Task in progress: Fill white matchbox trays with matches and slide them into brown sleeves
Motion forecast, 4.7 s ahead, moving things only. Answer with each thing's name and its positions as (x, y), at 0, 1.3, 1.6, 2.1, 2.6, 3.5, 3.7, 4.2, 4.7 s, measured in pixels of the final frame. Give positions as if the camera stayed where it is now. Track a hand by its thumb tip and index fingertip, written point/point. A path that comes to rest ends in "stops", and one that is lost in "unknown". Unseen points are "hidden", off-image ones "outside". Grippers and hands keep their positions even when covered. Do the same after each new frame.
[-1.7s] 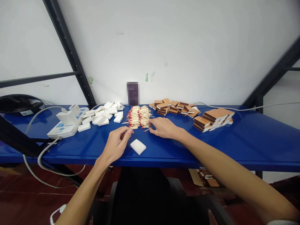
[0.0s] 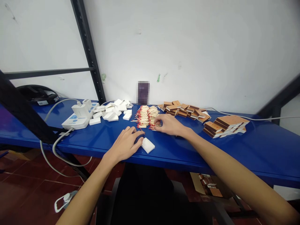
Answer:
left hand: (143, 138)/(145, 134) (142, 148)/(147, 143) (144, 147)/(147, 144) (145, 148)/(147, 144) (145, 149)/(147, 144) (140, 145)/(149, 139) (141, 145)/(149, 140) (141, 145)/(149, 140) (142, 149)/(153, 139)
right hand: (155, 127)/(157, 126) (153, 116)/(148, 115) (153, 116)/(150, 117) (155, 117)/(153, 119) (156, 122)/(157, 123) (161, 122)/(161, 122) (161, 121)/(160, 121) (163, 121)/(164, 123) (160, 128)/(161, 130)

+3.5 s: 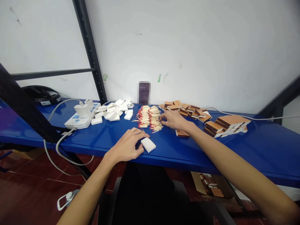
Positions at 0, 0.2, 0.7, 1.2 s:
right hand: (162, 122)/(161, 122) (162, 121)/(161, 121) (164, 121)/(165, 122) (161, 128)/(162, 129)

